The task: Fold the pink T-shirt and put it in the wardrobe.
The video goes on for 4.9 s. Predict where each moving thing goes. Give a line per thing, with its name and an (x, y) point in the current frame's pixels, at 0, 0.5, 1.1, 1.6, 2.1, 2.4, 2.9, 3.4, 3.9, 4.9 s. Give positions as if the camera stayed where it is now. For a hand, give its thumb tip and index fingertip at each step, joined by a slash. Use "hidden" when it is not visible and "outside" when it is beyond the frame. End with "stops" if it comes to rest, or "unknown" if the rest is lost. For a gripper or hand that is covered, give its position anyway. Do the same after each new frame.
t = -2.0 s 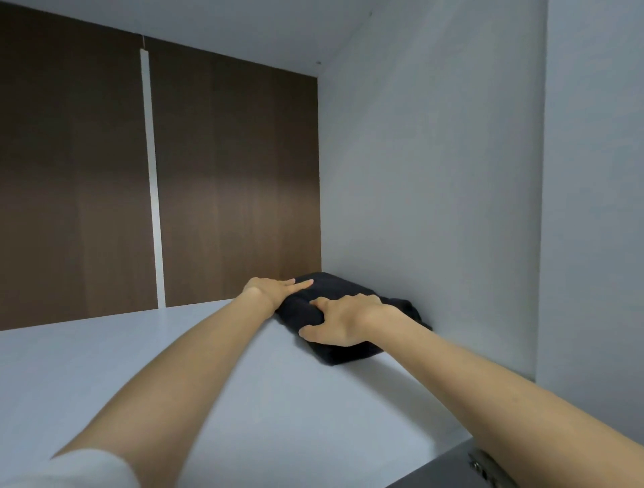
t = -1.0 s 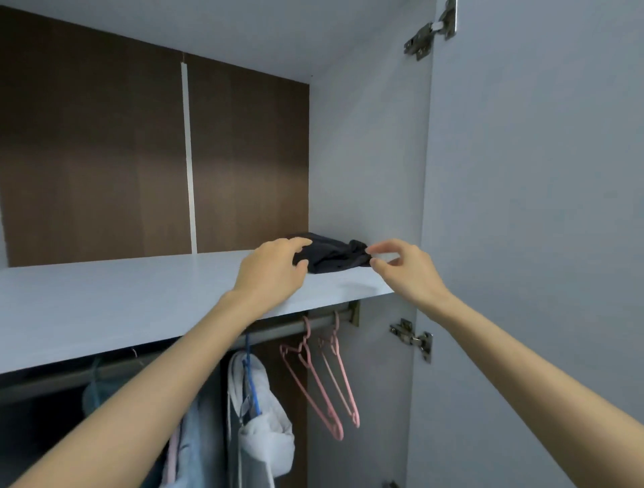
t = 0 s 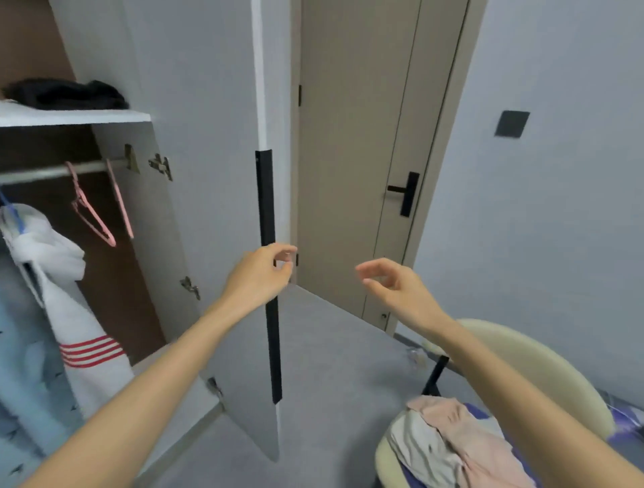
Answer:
pink T-shirt with animal print: (475, 443) (475, 443) (475, 443) (478, 450) (521, 421) (547, 412) (594, 439) (626, 454) outside (632, 476)
left hand: (287, 259)/(296, 247) (440, 361)/(444, 352) (442, 397)/(445, 392) (448, 410)/(451, 404) (507, 400)/(505, 373) (536, 384)/(527, 382) (592, 337)/(582, 336) outside (599, 311)/(572, 297) (636, 339)/(625, 348)
right hand: (364, 277)/(353, 270) (525, 419)/(514, 410) (487, 446)/(491, 438) (484, 453)/(492, 455) (534, 400)/(529, 401) (586, 367)/(571, 365) outside (627, 413)/(622, 423) outside outside

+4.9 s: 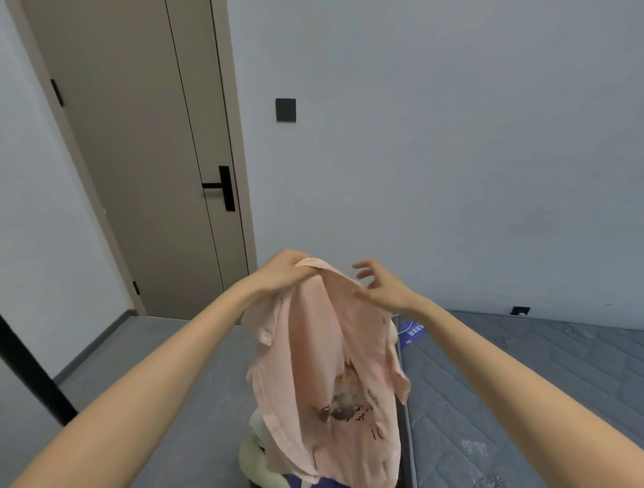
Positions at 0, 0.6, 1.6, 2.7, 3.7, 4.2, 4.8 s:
pink T-shirt with animal print: (332, 372) (332, 360) (341, 343) (337, 375) (379, 391) (355, 381) (352, 369)
left hand: (318, 269)/(318, 278) (312, 293)/(298, 307) (300, 271)/(287, 252) (340, 253)/(345, 256) (361, 317)/(344, 249) (326, 252)/(348, 257) (328, 289)/(328, 246)
right hand: (351, 289)/(352, 272) (350, 236)/(338, 232) (373, 237)/(364, 240) (379, 339)/(353, 304) (362, 268)/(363, 272) (399, 311)/(414, 310) (365, 264)/(364, 271)

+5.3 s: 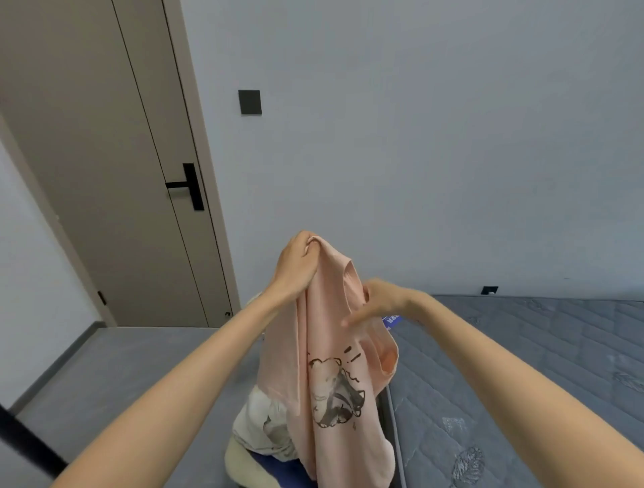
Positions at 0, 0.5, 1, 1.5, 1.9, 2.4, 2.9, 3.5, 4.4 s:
pink T-shirt with animal print: (332, 372) (306, 352) (284, 333) (320, 322) (469, 369) outside outside outside outside
left hand: (313, 238)/(323, 243) (252, 211)/(255, 216) (165, 211)/(173, 218) (243, 182)/(245, 194) (398, 160)/(397, 182) (569, 203)/(532, 241) (559, 345)/(549, 353) (553, 354)/(544, 358) (516, 422)/(525, 413)
right hand: (344, 326)/(349, 315) (365, 311)/(367, 312) (329, 220)/(355, 234) (417, 203)/(427, 218) outside outside outside outside outside/(601, 484)

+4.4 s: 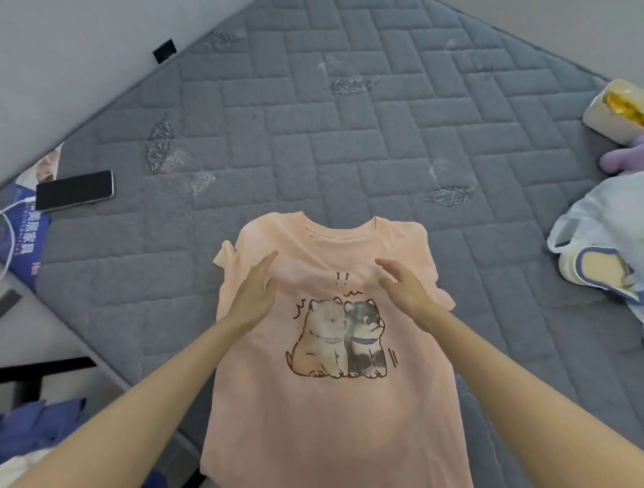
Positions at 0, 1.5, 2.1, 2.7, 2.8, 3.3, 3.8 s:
pink T-shirt with animal print: (337, 367) (337, 367) (337, 367) (308, 334) (306, 331) (293, 335) (294, 345)
left hand: (273, 276)/(277, 250) (158, 417)/(156, 384) (194, 385)/(189, 363) (221, 335)/(203, 319) (220, 332)/(203, 318) (207, 323)/(202, 320) (190, 309)/(183, 307)
right hand: (383, 279)/(374, 259) (251, 359)/(237, 343) (248, 300)/(233, 292) (222, 261)/(211, 250) (224, 260)/(220, 249) (162, 248)/(169, 248) (173, 252)/(178, 255)

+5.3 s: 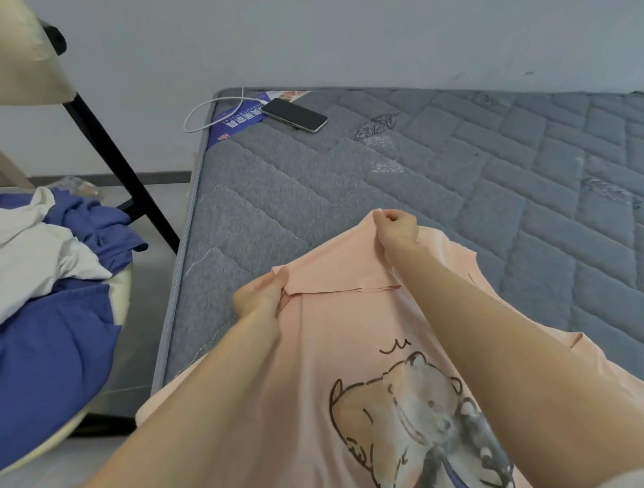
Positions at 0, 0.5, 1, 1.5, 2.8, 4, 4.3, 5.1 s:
pink T-shirt with animal print: (362, 392) (374, 407) outside outside outside outside outside outside
left hand: (289, 272)/(280, 271) (289, 288)/(270, 285) (371, 318)/(379, 297) outside outside outside outside outside
right hand: (380, 210)/(373, 213) (381, 251)/(390, 229) (513, 307)/(502, 284) outside outside outside outside/(623, 432) (636, 443)/outside

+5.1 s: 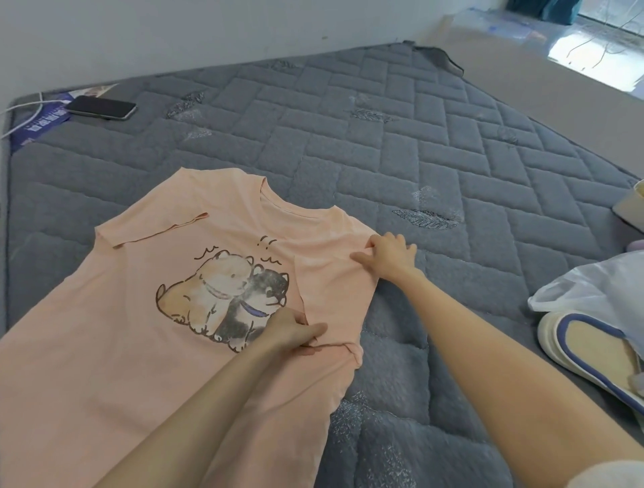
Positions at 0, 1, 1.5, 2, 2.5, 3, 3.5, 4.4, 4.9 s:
pink T-shirt with animal print: (206, 342) (199, 337) (222, 323) (230, 316) (220, 324) (193, 359) (187, 415) (176, 440) (169, 442)
left hand: (325, 327)/(310, 334) (317, 313)/(312, 283) (212, 232)/(227, 193) (203, 199)/(235, 165) (189, 202)/(185, 199) (100, 235)/(117, 221) (19, 347)/(53, 325) (43, 460)/(83, 398) outside/(25, 430)
right hand: (352, 251)/(367, 251) (354, 263)/(351, 236) (327, 269)/(359, 219) (330, 271)/(355, 217) (330, 254)/(343, 234) (274, 270)/(294, 255) (243, 447)/(240, 418) outside/(188, 451) outside

